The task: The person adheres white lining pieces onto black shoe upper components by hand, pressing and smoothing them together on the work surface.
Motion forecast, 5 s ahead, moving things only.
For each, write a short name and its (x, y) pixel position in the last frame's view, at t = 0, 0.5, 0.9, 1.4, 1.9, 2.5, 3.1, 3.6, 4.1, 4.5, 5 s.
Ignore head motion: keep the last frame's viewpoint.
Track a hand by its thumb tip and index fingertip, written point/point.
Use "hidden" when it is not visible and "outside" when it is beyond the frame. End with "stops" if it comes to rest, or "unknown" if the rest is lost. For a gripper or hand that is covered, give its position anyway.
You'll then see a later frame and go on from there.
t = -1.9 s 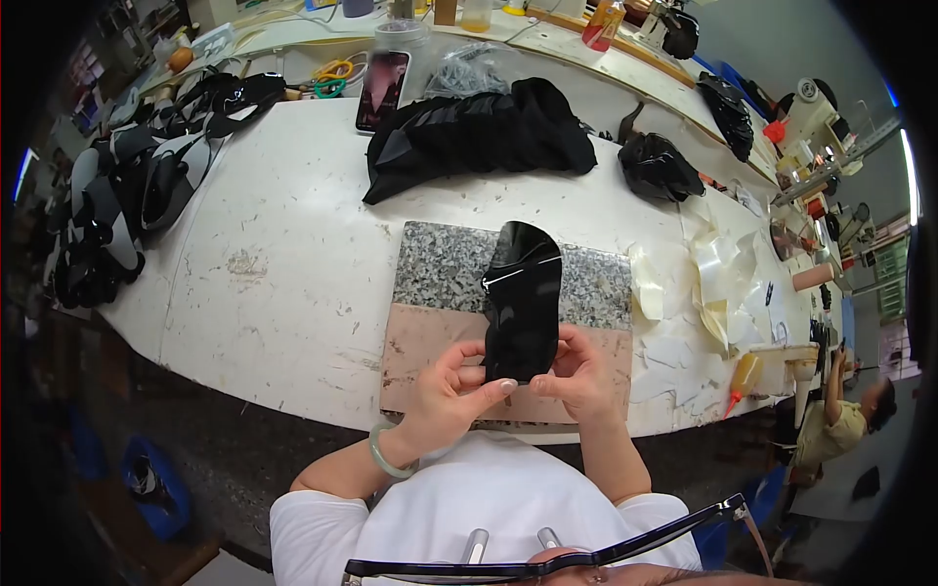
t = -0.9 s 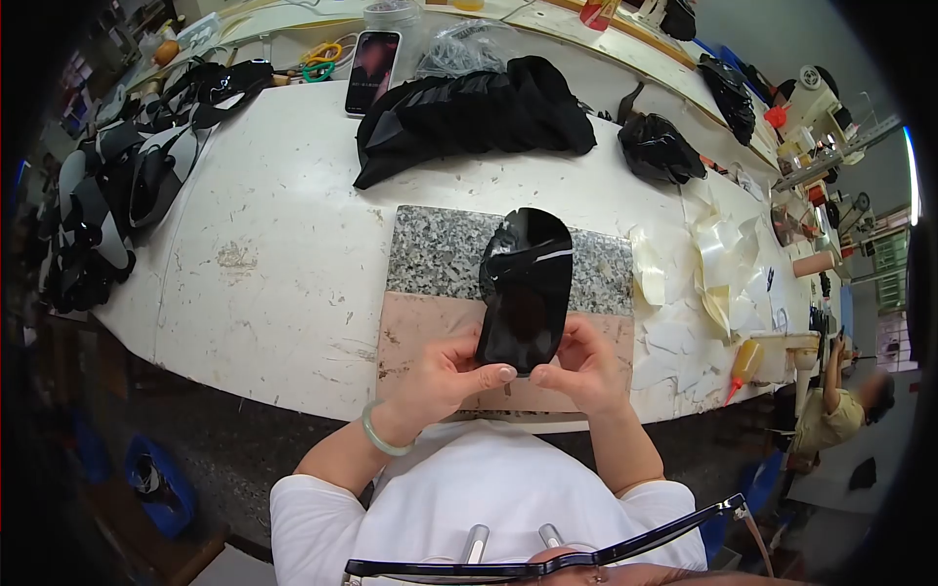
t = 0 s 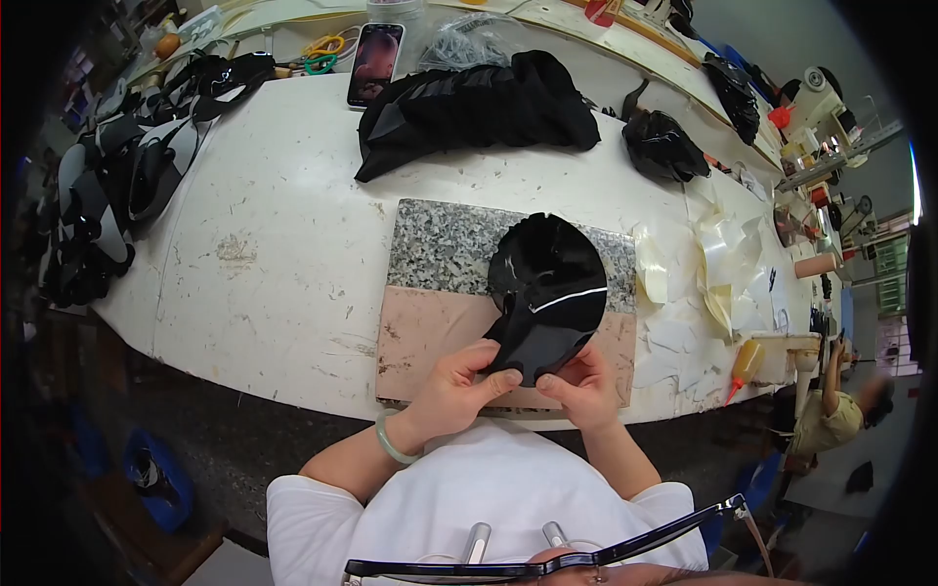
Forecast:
glossy black shoe upper with lining: (545, 297) (551, 319) (554, 320) (544, 279) (544, 267) (537, 262) (467, 258) (456, 207) (471, 264) (484, 268) (498, 222)
left hand: (519, 375)/(515, 379) (515, 410)/(521, 399) (520, 397)/(518, 383) (537, 342)/(538, 323) (534, 303)/(529, 296) (532, 298)/(519, 290) (441, 201)/(451, 205) (492, 247)/(480, 235) (455, 241)/(442, 256) (469, 216)/(469, 236) (496, 250)/(501, 232)
right hand: (542, 385)/(551, 350) (555, 363)/(565, 330) (559, 342)/(573, 305) (582, 329)/(579, 270) (582, 285)/(574, 235) (566, 268)/(562, 235) (529, 292)/(552, 270) (509, 273)/(532, 243) (514, 296)/(519, 283) (521, 256)/(524, 265) (538, 260)/(560, 250)

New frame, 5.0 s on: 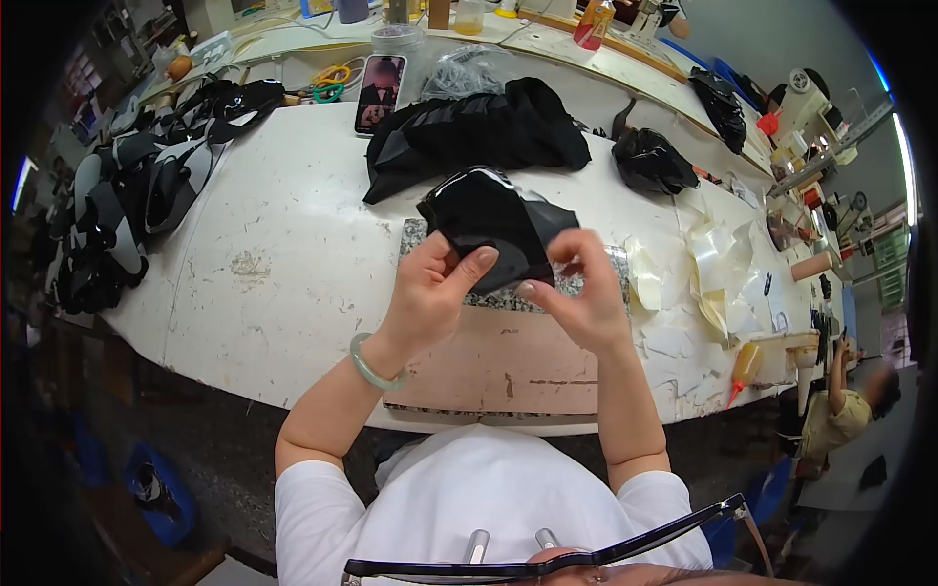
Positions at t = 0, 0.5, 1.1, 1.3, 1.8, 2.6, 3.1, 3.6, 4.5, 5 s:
glossy black shoe upper with lining: (492, 230) (517, 293) (527, 333) (544, 342) (499, 343) (530, 318) (504, 316) (461, 367) (465, 357) (509, 384)
left hand: (490, 253)/(495, 238) (504, 350)/(510, 338) (503, 386)/(495, 387) (500, 398)/(498, 391) (446, 350)/(455, 349) (521, 257)/(508, 235) (435, 375)/(449, 346) (424, 446)/(429, 424) (412, 434)/(420, 425) (444, 444)/(454, 442)
right hand: (529, 263)/(549, 254) (534, 335)/(538, 324) (525, 398)/(524, 369) (562, 394)/(567, 361) (502, 349)/(501, 302) (511, 393)/(512, 384) (475, 361)/(475, 349) (434, 421)/(428, 403) (431, 429)/(430, 420) (479, 439)/(482, 429)

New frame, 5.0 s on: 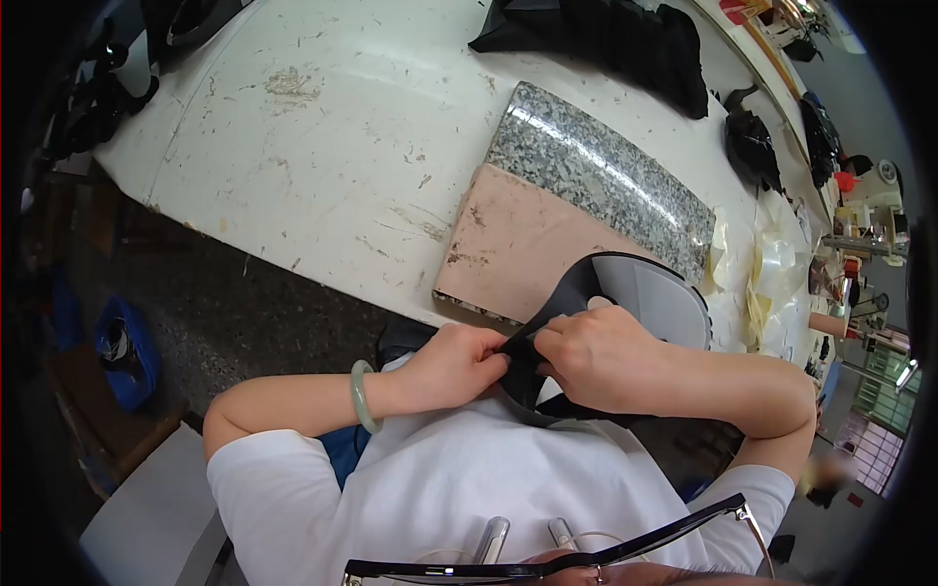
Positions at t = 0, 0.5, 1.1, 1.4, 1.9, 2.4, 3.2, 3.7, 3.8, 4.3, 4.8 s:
glossy black shoe upper with lining: (608, 315) (591, 345) (581, 350) (583, 354) (585, 336) (588, 336) (587, 336) (620, 329) (626, 329) (626, 320) (628, 328)
left hand: (504, 364)/(512, 363) (501, 368)/(509, 374) (502, 373)/(520, 354) (524, 356)/(522, 357) (528, 358)/(534, 358) (536, 346)/(515, 369) (568, 325)/(561, 294) (573, 316)/(599, 293) (577, 312)/(600, 290) (567, 308)/(611, 295) (614, 305)/(628, 284)
right hand: (557, 371)/(565, 361) (543, 362)/(540, 346) (545, 332)/(546, 325) (544, 337)/(554, 324) (551, 321)/(559, 306) (582, 332)/(588, 314) (581, 305)/(598, 286) (657, 338)/(659, 327) (652, 325)/(657, 310) (640, 277)/(644, 270) (648, 314)/(641, 314)

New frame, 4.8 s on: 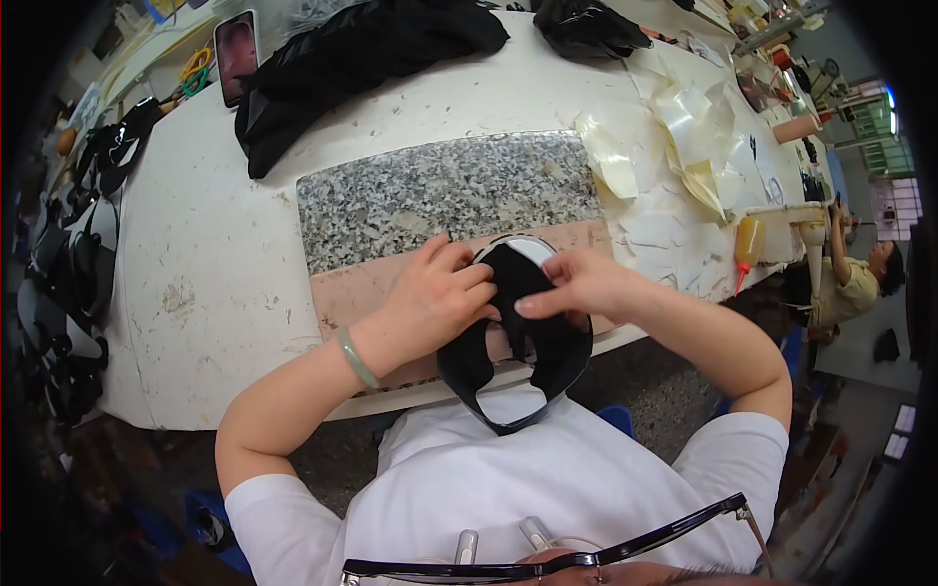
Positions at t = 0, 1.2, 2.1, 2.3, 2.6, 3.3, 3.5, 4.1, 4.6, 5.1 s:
glossy black shoe upper with lining: (514, 331) (481, 267) (489, 268) (484, 266) (493, 277) (515, 283) (519, 283) (514, 293) (515, 297) (522, 310)
left hand: (486, 318)/(487, 290) (440, 278)/(421, 188) (464, 230)/(482, 215) (464, 241)/(482, 216) (508, 245)/(537, 200) (505, 248)/(509, 232) (501, 245)/(509, 230) (498, 261)/(496, 246) (496, 255)/(516, 226) (564, 275)/(570, 260)
right hand: (520, 309)/(529, 303) (520, 273)/(507, 246) (494, 223)/(514, 213) (513, 243)/(526, 220) (536, 267)/(545, 240) (568, 281)/(579, 263) (573, 277)/(583, 268) (569, 276)/(580, 265) (559, 272)/(571, 256) (582, 303)/(585, 280)

